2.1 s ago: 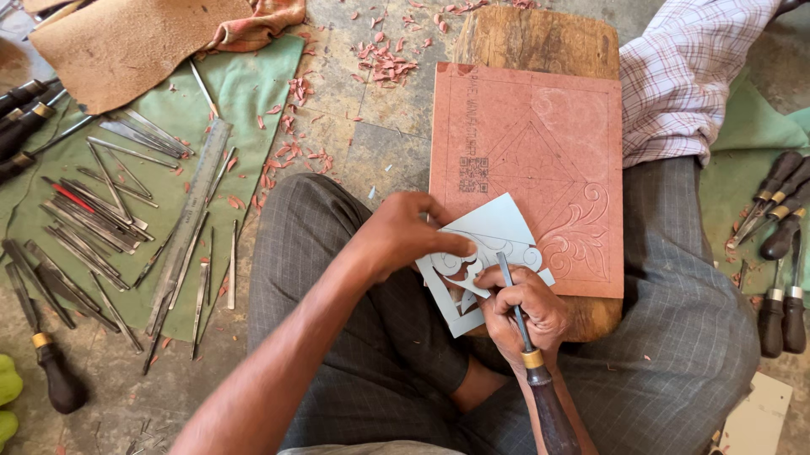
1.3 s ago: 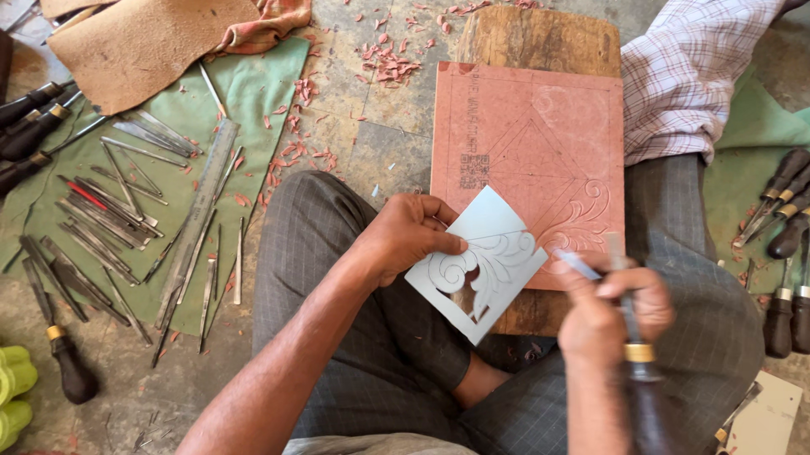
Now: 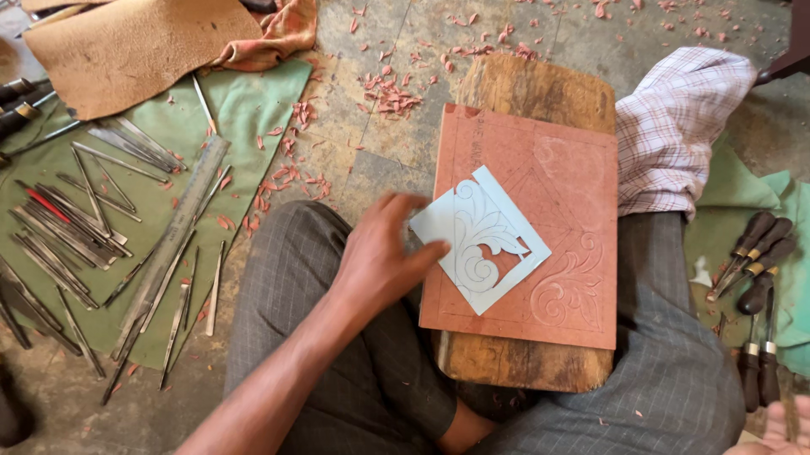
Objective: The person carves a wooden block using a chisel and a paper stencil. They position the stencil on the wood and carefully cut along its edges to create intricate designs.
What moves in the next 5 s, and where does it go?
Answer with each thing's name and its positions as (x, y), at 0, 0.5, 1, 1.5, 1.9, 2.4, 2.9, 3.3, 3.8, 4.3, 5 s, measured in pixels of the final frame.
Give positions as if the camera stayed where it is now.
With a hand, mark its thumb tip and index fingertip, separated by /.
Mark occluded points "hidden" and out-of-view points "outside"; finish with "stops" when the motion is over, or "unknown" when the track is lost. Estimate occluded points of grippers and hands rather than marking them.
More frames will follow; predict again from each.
light blue paper stencil: (480, 239) (475, 244) (463, 244) (459, 262) (455, 262) (455, 264) (453, 265) stops
chisel with dark handle and brass collar: (792, 423) outside (790, 409) (620, 313) (607, 295) (601, 294) (599, 292) (598, 276) (593, 259) (588, 250) (582, 237)
left hand: (443, 245)/(424, 200) (430, 245)/(415, 240) (434, 262)/(422, 276) (448, 302)/(431, 338) (453, 298)/(412, 288) (447, 301)/(422, 313) (446, 304)/(424, 310) stops
right hand: outside outside/(803, 411) (722, 356)/(711, 346) (527, 278)/(522, 273) (515, 279)/(509, 275) (512, 279)/(506, 274) (511, 279)/(504, 275) (507, 275)/(501, 273) (502, 270)/(495, 272) (501, 271)/(494, 275) (500, 276)/(494, 278)

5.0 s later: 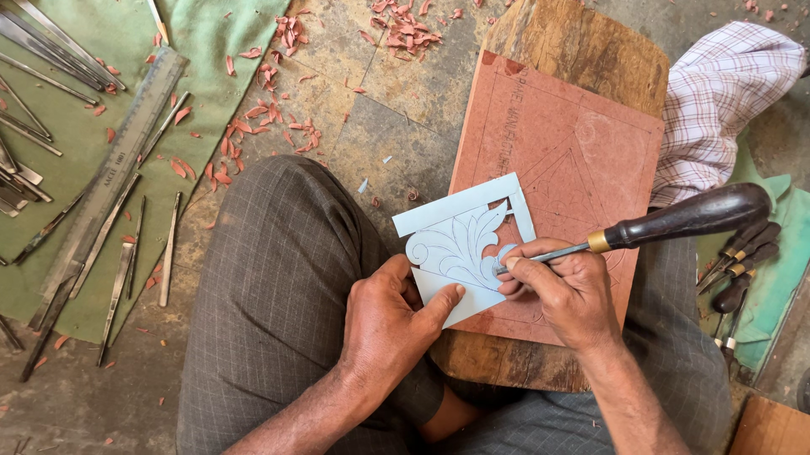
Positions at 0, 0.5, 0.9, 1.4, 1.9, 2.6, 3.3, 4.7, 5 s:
light blue paper stencil: (466, 249) (466, 250) (466, 251) (466, 252) (467, 252) (467, 253) (495, 222) (505, 206) (501, 207)
chisel with dark handle and brass collar: (624, 234) (614, 222) (607, 214) (595, 210) (588, 208) (572, 213) (663, 256) (618, 212) (604, 190)
left hand: (456, 291)/(429, 290) (454, 292)/(432, 283) (454, 291)/(430, 282) (455, 291)/(430, 284) (455, 292)/(432, 286) (455, 294)/(430, 287) (450, 202)/(454, 176) (467, 252)/(458, 242) (466, 253)/(458, 242)
right hand: (517, 262)/(507, 261) (515, 264)/(504, 265) (518, 269)/(508, 268) (514, 270)/(505, 271) (515, 275)/(507, 275) (515, 283)/(507, 283) (542, 262)/(528, 257) (511, 236)/(501, 238) (506, 232)/(495, 239)

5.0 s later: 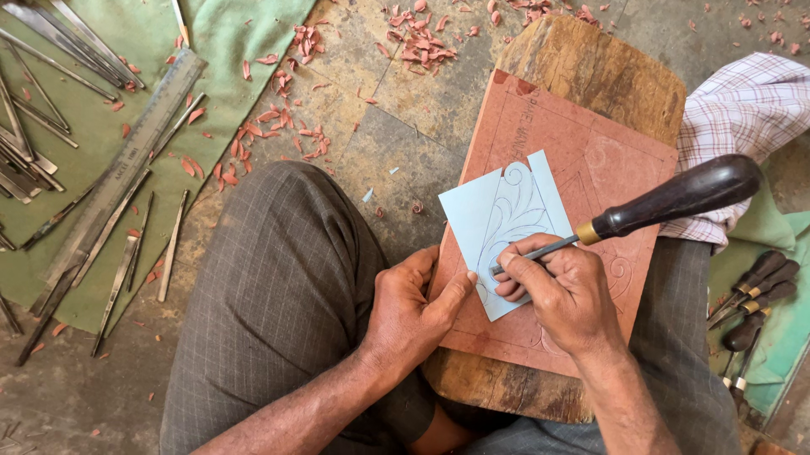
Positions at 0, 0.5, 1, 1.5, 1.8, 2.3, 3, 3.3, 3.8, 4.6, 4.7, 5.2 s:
light blue paper stencil: (509, 233) (507, 234) (508, 235) (509, 236) (510, 236) (507, 237) (511, 232) (524, 234) (522, 235) (514, 210) (518, 224) (545, 265)
chisel with dark handle and brass collar: (615, 222) (609, 215) (601, 210) (591, 207) (583, 209) (571, 212) (679, 230) (692, 320) (700, 354) (670, 365) (692, 395) (663, 324)
left hand: (470, 277)/(463, 265) (469, 278)/(462, 262) (469, 279)/(462, 264) (468, 279)/(462, 265) (469, 280)/(462, 265) (469, 280)/(463, 265) (463, 238)/(442, 201) (475, 200)/(477, 151) (466, 244)/(446, 204) (474, 240)/(463, 191) (468, 247)/(463, 197) (475, 269)/(448, 218)
right hand: (513, 258)/(501, 264) (510, 261)/(500, 267) (511, 268)/(500, 273) (511, 275)/(501, 274) (510, 279)/(504, 282) (506, 283)/(502, 286) (550, 265)/(536, 259) (566, 296)/(555, 290) (584, 285)/(584, 279) (563, 301)/(560, 292) (575, 314)/(573, 304) (547, 271)/(537, 263)

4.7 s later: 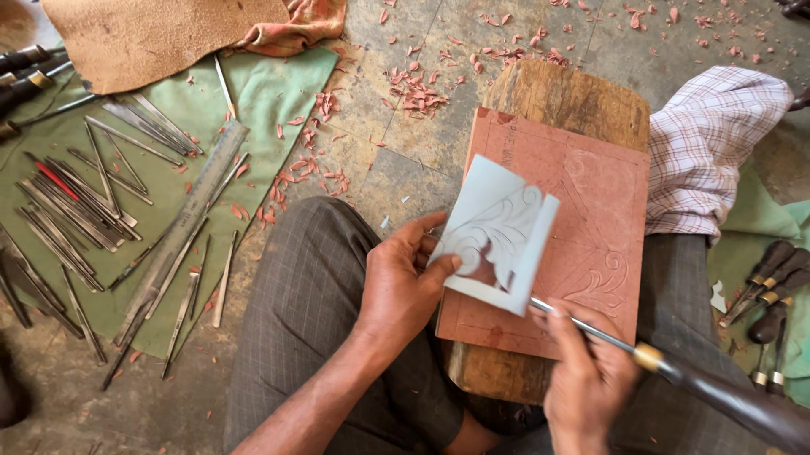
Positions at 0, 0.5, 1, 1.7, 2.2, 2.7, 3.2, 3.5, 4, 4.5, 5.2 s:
light blue paper stencil: (495, 235) (521, 266) (511, 271) (505, 272) (506, 274) (506, 274) (505, 273) (506, 275) (510, 273) (528, 277) (494, 256)
chisel with dark handle and brass collar: (668, 368) (631, 307) (595, 253) (578, 233) (571, 225) (562, 217) (554, 225) (539, 230) (678, 367) (664, 358) (662, 350)
left hand: (456, 259)/(449, 219) (465, 276)/(438, 237) (455, 287)/(443, 260) (453, 285)/(441, 259) (453, 287)/(442, 259) (454, 287)/(444, 261) (451, 286)/(443, 261) (452, 286)/(442, 260) (449, 279)/(441, 264) (495, 262)/(465, 232) (474, 294)/(465, 303)
right hand: (558, 310)/(556, 302) (529, 274)/(520, 269) (498, 263)/(493, 266) (489, 263)/(482, 270) (490, 268)/(485, 273) (490, 272)/(484, 279) (487, 279)/(481, 281) (479, 283)/(482, 293) (576, 305)/(576, 299) (565, 301)/(562, 293) (561, 299)/(551, 292)

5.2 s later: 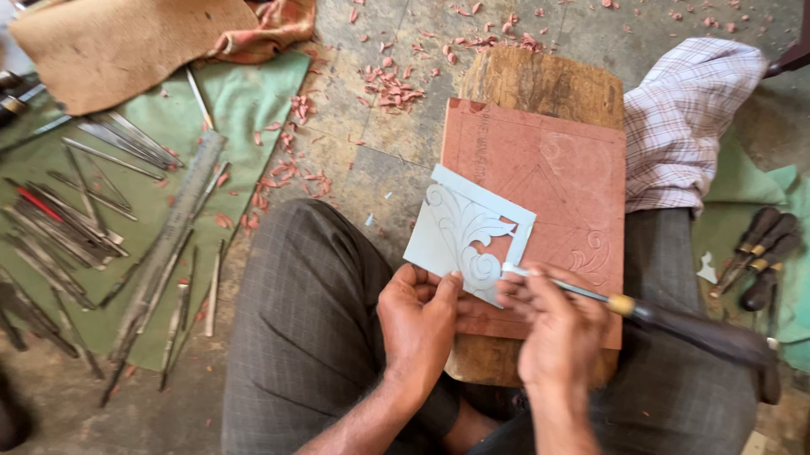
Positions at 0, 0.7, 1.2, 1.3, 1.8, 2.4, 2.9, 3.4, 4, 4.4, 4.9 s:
light blue paper stencil: (471, 235) (450, 238) (446, 238) (446, 239) (446, 240) stops
chisel with dark handle and brass collar: (637, 310) (591, 275) (583, 265) (583, 263) (581, 249) (577, 240) (572, 233) (564, 223) (555, 212) (549, 208) (537, 206)
left hand: (454, 274)/(447, 283) (436, 275)/(381, 234) (432, 275)/(402, 249) (432, 276)/(401, 251) stops
right hand: (539, 271)/(530, 266) (498, 261)/(493, 261) (494, 261)/(487, 262) (494, 261)/(486, 263) (491, 259)/(486, 260) (488, 258)/(482, 263) (487, 257)/(479, 262) (483, 261)/(477, 265) (483, 263)/(478, 268) (482, 269)/(477, 271) (480, 269)/(476, 273)

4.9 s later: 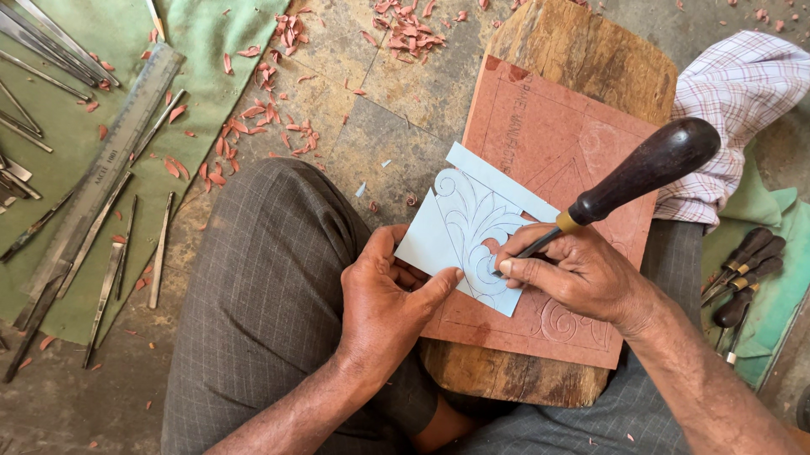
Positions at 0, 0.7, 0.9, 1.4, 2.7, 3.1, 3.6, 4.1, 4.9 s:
light blue paper stencil: (476, 227) (475, 227) (475, 226) (474, 226) (479, 228) (491, 228) (486, 231) (487, 232) (491, 219)
chisel with dark handle and brass collar: (595, 203) (576, 196) (570, 198) (555, 204) (679, 309) (647, 298) (640, 273) stops
left hand: (455, 269)/(424, 239) (456, 268)/(424, 238) (456, 269)/(424, 238) (455, 268)/(424, 237) (457, 269)/(426, 239) (446, 259)/(428, 247) (449, 266)/(429, 241) (448, 266)/(429, 243) (482, 284)/(508, 237)
right hand: (511, 265)/(502, 267) (504, 271)/(498, 270) (505, 275)/(501, 273) (509, 279)/(494, 268) (557, 278)/(548, 270) (539, 256)/(530, 249) (528, 259)/(521, 258) (525, 260)/(519, 261) (538, 308)/(533, 303)

